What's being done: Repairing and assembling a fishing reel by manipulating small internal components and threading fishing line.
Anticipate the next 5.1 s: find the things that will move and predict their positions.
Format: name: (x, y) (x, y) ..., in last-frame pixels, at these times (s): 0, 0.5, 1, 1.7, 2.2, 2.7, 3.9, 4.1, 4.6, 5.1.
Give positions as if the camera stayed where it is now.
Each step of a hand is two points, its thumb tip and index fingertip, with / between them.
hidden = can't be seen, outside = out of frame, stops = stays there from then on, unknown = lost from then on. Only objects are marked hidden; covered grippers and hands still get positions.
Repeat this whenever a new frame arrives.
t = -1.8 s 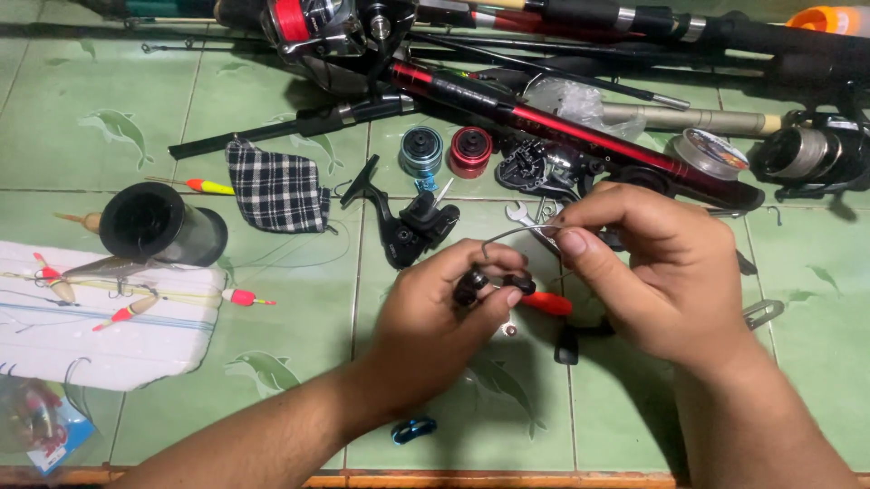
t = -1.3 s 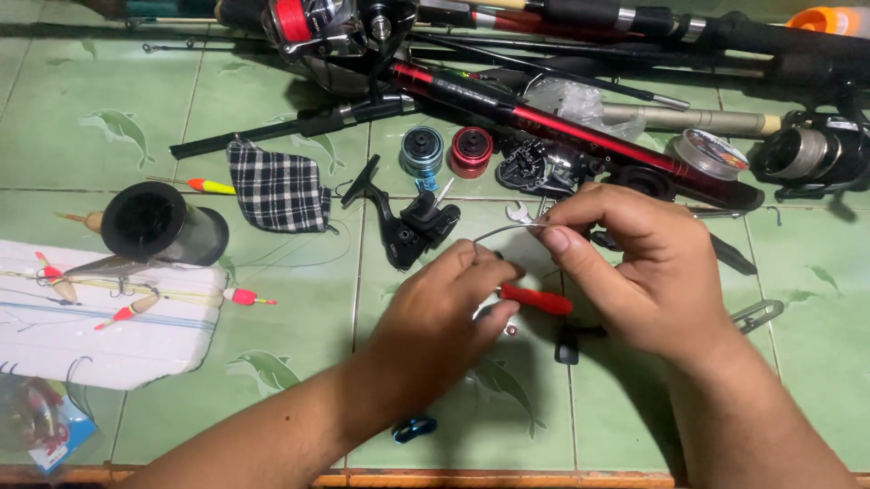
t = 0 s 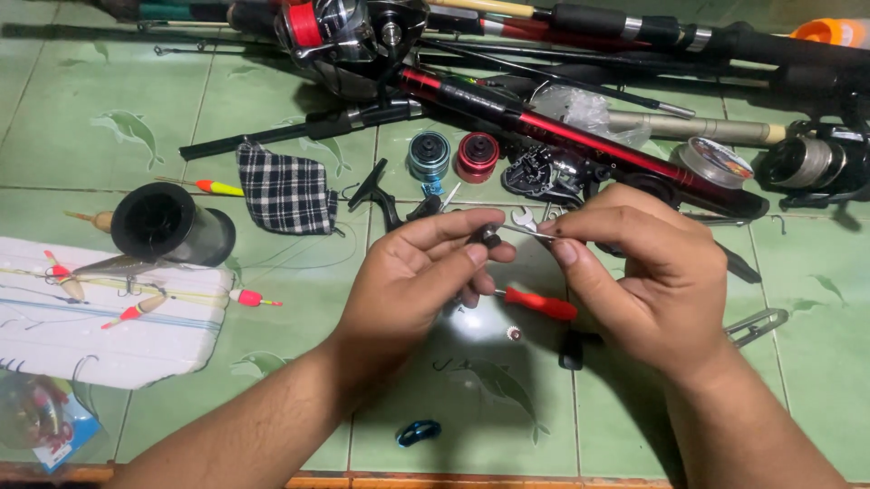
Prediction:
curved metal bail wire: (538, 235) (549, 277) (545, 296) (521, 273) (523, 262) (523, 268) (512, 260) (516, 250) hidden hidden
small black bail arm with line roller: (487, 238) (488, 258) (490, 269) (488, 249) (493, 248) (492, 252) (492, 261) (501, 260) stops
left hand: (477, 260)/(505, 220) (470, 278)/(515, 240) (473, 292)/(520, 254) (468, 266)/(509, 230) (485, 270)/(508, 228) (488, 274)/(492, 233) (477, 237)/(497, 288) (490, 251)/(501, 320) (484, 277)/(509, 275) (495, 270)/(517, 277)
right hand: (562, 251)/(552, 234) (583, 292)/(572, 294) (566, 300)/(564, 311) (541, 286)/(540, 293) (542, 273)/(537, 283) (544, 279)/(542, 292) (526, 272)/(526, 267) (531, 260)/(520, 252) (525, 257)/(519, 263) (528, 249)/(523, 259)

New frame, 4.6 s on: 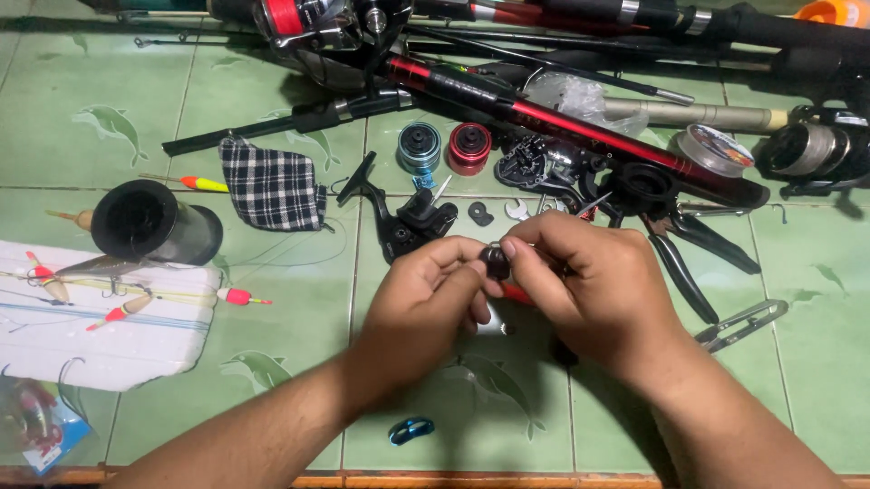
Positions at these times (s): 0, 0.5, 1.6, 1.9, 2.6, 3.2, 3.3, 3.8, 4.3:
curved metal bail wire: hidden hidden (489, 261) (495, 244) (515, 273) (514, 275) (514, 275) (514, 274) (521, 274)
small black bail arm with line roller: (495, 259) (500, 257) (472, 237) (471, 233) (486, 277) (482, 276) (481, 276) (487, 271) (496, 276)
left hand: (477, 274)/(503, 271) (488, 267)/(511, 273) (456, 243)/(465, 204) (454, 259)/(447, 197) (468, 262)/(504, 260) (471, 255)/(502, 265) (471, 255)/(502, 264) (471, 256)/(505, 259) (479, 272)/(507, 258)
right hand: (518, 253)/(512, 259) (521, 245)/(516, 255) (497, 276)/(502, 277) (507, 259)/(506, 261) (524, 284)/(525, 283) (523, 288)/(521, 286) (524, 289)/(521, 290) (523, 293)/(511, 281) (529, 283)/(528, 292)

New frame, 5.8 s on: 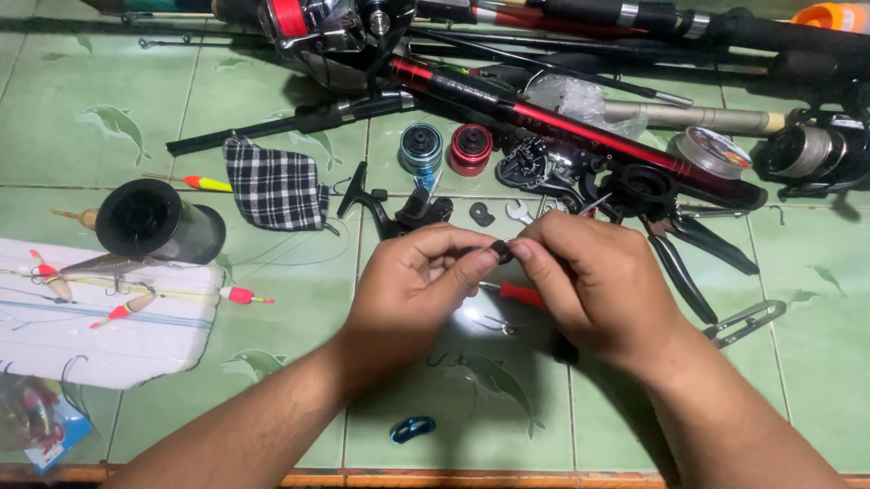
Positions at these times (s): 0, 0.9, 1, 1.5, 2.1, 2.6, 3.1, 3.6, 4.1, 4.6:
curved metal bail wire: hidden (503, 269) (497, 220) (484, 226) (483, 211) (514, 178) (497, 202) (487, 227) (490, 244) (489, 238)
small black bail arm with line roller: (500, 251) (489, 254) (496, 253) (506, 272) (511, 280) (508, 262) (513, 259) (497, 257) (502, 265) (503, 264)
left hand: (486, 267)/(504, 258) (471, 248)/(489, 248) (475, 246)/(495, 247) (494, 282)/(503, 283) (499, 293)/(520, 287) (496, 283)/(519, 249) (496, 275)/(510, 259) (481, 253)/(509, 224) (487, 257)/(519, 241) (488, 255)/(517, 241)
right hand: (523, 252)/(526, 260) (522, 254)/(511, 240) (524, 240)/(520, 241) (518, 247)/(518, 268) (527, 244)/(535, 280) (557, 219)/(549, 244) (544, 237)/(539, 259) (535, 246)/(530, 259) (528, 253)/(527, 256) (534, 254)/(528, 262)

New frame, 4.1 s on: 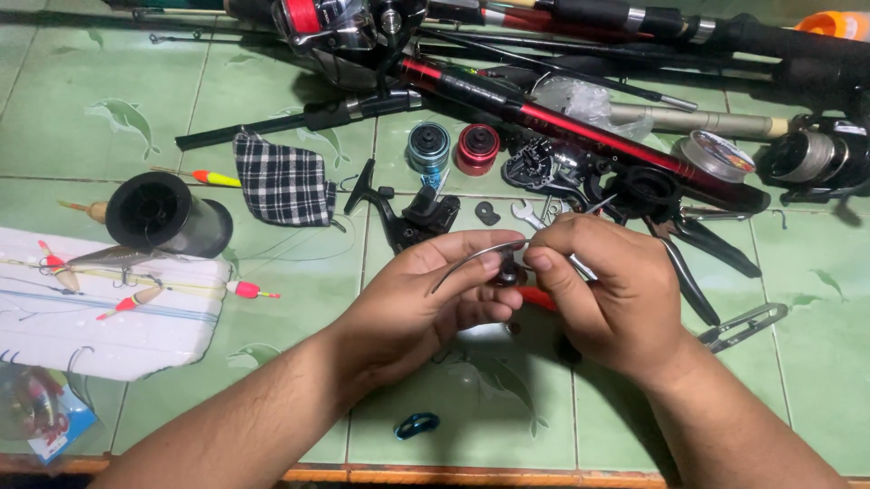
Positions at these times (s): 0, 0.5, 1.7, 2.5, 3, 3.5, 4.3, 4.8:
curved metal bail wire: (495, 247) (494, 241) (517, 263) (505, 199) (458, 241) (462, 250) (595, 239) (584, 242)
left hand: (492, 260)/(524, 245) (493, 259)/(522, 244) (491, 259)/(513, 234) (490, 271)/(503, 230) (488, 262)/(511, 245) (484, 266)/(507, 238) (486, 266)/(501, 260) (480, 257)/(507, 233)
right hand: (533, 257)/(532, 260) (539, 259)/(533, 267) (538, 258)/(537, 261) (530, 242)/(520, 257) (511, 272)/(514, 273) (513, 273)/(509, 256) (531, 271)/(505, 245) (548, 290)/(513, 211)

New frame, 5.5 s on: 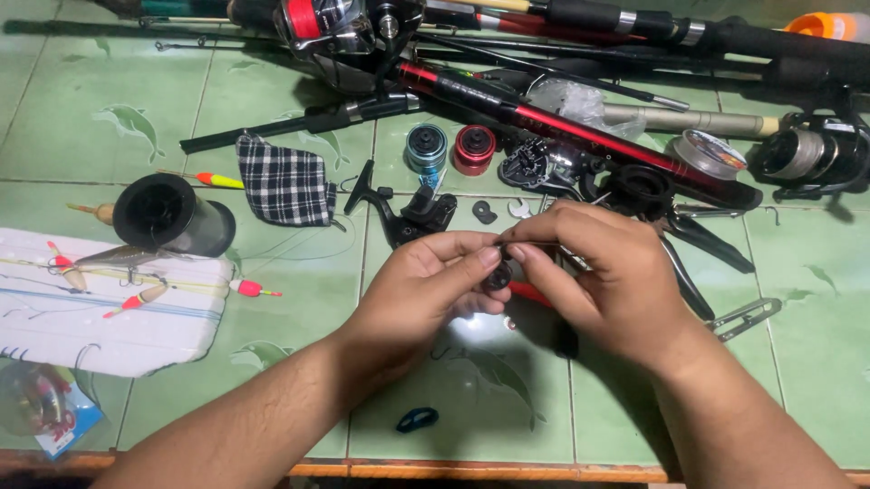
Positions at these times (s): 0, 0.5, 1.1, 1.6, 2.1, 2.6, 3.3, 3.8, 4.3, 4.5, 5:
curved metal bail wire: (551, 244) hidden hidden hidden hidden hidden (511, 258) (494, 270) (509, 267) stops
small black bail arm with line roller: (499, 269) (505, 281) (502, 272) (503, 268) (504, 273) (507, 274) (498, 265) (482, 272) (480, 266) stops
left hand: (490, 258)/(516, 255) (495, 271)/(521, 270) (494, 263)/(517, 263) (491, 260)/(509, 253) (495, 263)/(520, 270) (499, 267)/(519, 271) (501, 294)/(508, 242) (493, 299)/(486, 272) (501, 294)/(482, 274) (498, 288)/(487, 270) (493, 287)/(489, 266)
right hand: (522, 255)/(516, 246) (543, 269)/(521, 256) (526, 255)/(523, 244) (522, 252)/(515, 249) (537, 257)/(519, 246) (543, 268)/(522, 251) (523, 268)/(504, 255) (508, 287)/(507, 277) (521, 273)/(509, 254) (514, 277)/(506, 256) (517, 279)/(508, 261)

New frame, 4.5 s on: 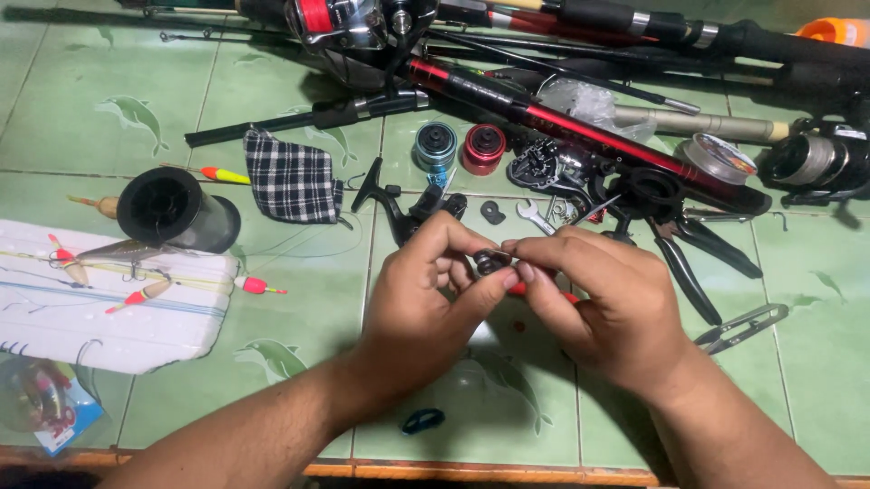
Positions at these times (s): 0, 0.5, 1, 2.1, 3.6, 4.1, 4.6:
curved metal bail wire: (517, 259) (519, 265) (554, 258) (565, 207) (589, 142) (556, 111) (540, 146)
small black bail arm with line roller: (491, 261) (494, 260) (507, 269) (521, 233) (531, 226) (559, 212) (554, 214)
black fishing reel body: (424, 213) (424, 213) (424, 213) (438, 208) (462, 239) (458, 231) (457, 232)
left hand: (508, 286)/(497, 268) (504, 285)/(499, 264) (492, 260)/(513, 236) (457, 221)/(438, 190) (484, 256)/(498, 200) (483, 250)/(483, 190) (485, 252)/(485, 194)
right hand: (525, 275)/(518, 254) (528, 278)/(520, 259) (541, 262)/(530, 248) (540, 247)/(527, 234) (559, 226)/(538, 196) (563, 227)/(587, 211) (548, 239)/(576, 228)

